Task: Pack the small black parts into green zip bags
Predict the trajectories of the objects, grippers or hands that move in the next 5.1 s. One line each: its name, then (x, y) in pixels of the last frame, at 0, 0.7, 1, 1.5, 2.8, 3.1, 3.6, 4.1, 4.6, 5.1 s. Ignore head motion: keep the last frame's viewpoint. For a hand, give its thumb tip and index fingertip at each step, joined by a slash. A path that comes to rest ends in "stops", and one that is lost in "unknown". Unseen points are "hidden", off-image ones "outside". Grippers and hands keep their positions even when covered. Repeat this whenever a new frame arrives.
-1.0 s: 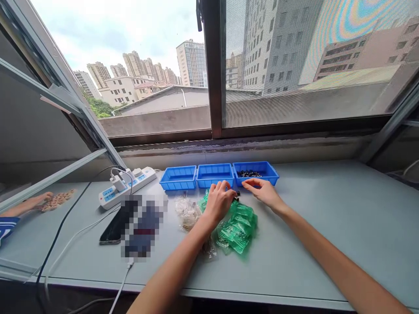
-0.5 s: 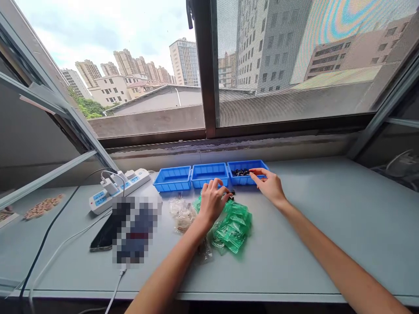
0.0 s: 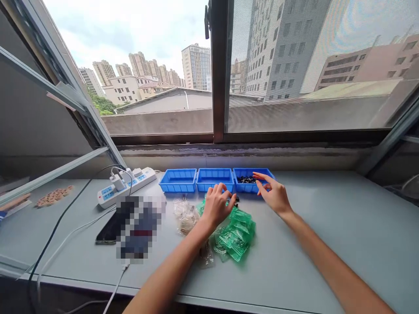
small black part: hidden hidden hidden hidden hidden (235, 199) (237, 192) (239, 195) (239, 193) (239, 191)
left hand: (234, 195)/(231, 199) (232, 196)/(229, 199) (234, 197)/(230, 200) (233, 200)/(232, 200) (231, 198)/(229, 198) (237, 198)/(233, 199) (235, 198)/(235, 193) stops
right hand: (256, 181)/(252, 175) (242, 199)/(237, 198) (243, 198)/(238, 197) (245, 197)/(239, 195) (243, 199)/(240, 198) (241, 202)/(237, 201) (237, 197)/(236, 196) (237, 197)/(239, 199) (238, 194)/(238, 190) (239, 191)/(238, 188)

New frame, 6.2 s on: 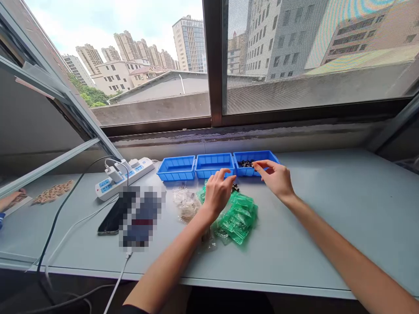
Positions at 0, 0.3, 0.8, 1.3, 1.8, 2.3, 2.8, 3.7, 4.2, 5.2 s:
left hand: (232, 178)/(234, 178) (233, 182)/(230, 184) (229, 177)/(227, 178) (234, 178)/(230, 179) (239, 185)/(237, 185) (247, 188)/(246, 189) (272, 214)/(269, 217) (224, 181)/(227, 183) (234, 185)/(236, 183) (237, 188)/(237, 187)
right hand: (251, 162)/(251, 166) (262, 158)/(259, 160) (258, 160)/(255, 156) (237, 187)/(230, 183) (239, 189)/(237, 189) (244, 188)/(242, 190) unknown

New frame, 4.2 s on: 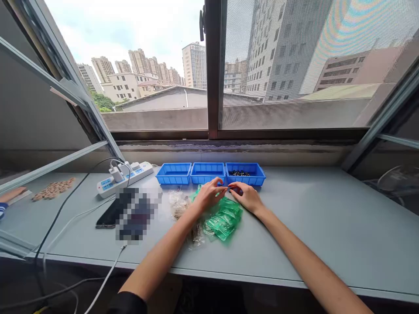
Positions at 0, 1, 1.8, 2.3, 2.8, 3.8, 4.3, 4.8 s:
small black part: (228, 188) (229, 189) (230, 184) (229, 184) (230, 183) (241, 179) (250, 174) hidden
right hand: (231, 190)/(227, 187) (229, 188)/(228, 186) (230, 183)/(230, 179) (229, 182)/(232, 178) (228, 182)/(229, 180) (239, 178)/(241, 181) (247, 173)/(248, 171) (231, 192)/(227, 187)

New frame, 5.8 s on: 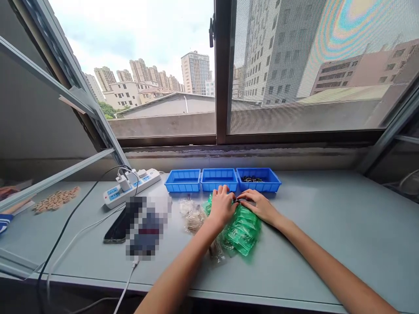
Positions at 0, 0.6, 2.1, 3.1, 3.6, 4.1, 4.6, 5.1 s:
small black part: hidden hidden hidden (237, 199) (238, 200) (241, 198) (242, 191) (245, 191)
left hand: (237, 203)/(234, 200) (234, 203)/(235, 201) (235, 202)/(234, 200) (239, 202)/(234, 203) (238, 201)/(231, 205) (243, 206)/(239, 209) (244, 195)/(242, 194) (244, 194)/(245, 192)
right hand: (240, 201)/(236, 201) (237, 201)/(234, 202) (243, 196)/(241, 196) (237, 201)/(235, 201) (243, 201)/(239, 199) (242, 200)/(239, 199) (243, 193)/(239, 191) (244, 190)/(238, 186)

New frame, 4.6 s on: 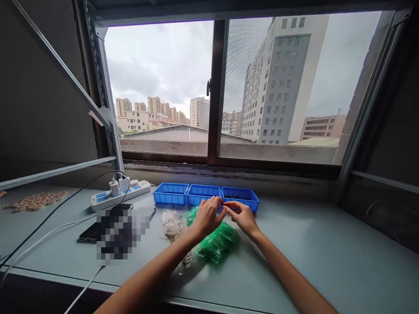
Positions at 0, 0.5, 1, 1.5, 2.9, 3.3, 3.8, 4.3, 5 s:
small black part: (223, 205) (226, 205) (226, 200) (233, 201) hidden hidden hidden hidden hidden
left hand: (225, 208)/(224, 208) (224, 207)/(226, 205) (223, 206)/(223, 201) (224, 212)/(219, 217) (211, 208)/(212, 207) (218, 218)/(217, 216) (221, 218)/(219, 215) (218, 214)/(217, 211) (222, 209)/(221, 210)
right hand: (224, 207)/(222, 206) (224, 203)/(221, 201) (227, 199)/(224, 200) (231, 201)/(231, 202) (221, 217)/(213, 215) (219, 215)/(215, 215) (222, 215)/(217, 214) (221, 213)/(218, 211) (220, 213)/(220, 208)

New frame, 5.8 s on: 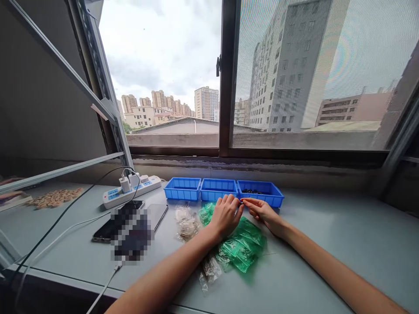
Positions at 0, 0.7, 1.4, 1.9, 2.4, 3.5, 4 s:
small black part: (242, 201) (250, 195) (258, 188) hidden hidden hidden hidden
left hand: (242, 207)/(239, 207) (238, 208)/(239, 210) (239, 205)/(240, 208) (237, 206)/(237, 207) (227, 193)/(231, 194) (219, 192)/(225, 193) (232, 205)/(236, 202)

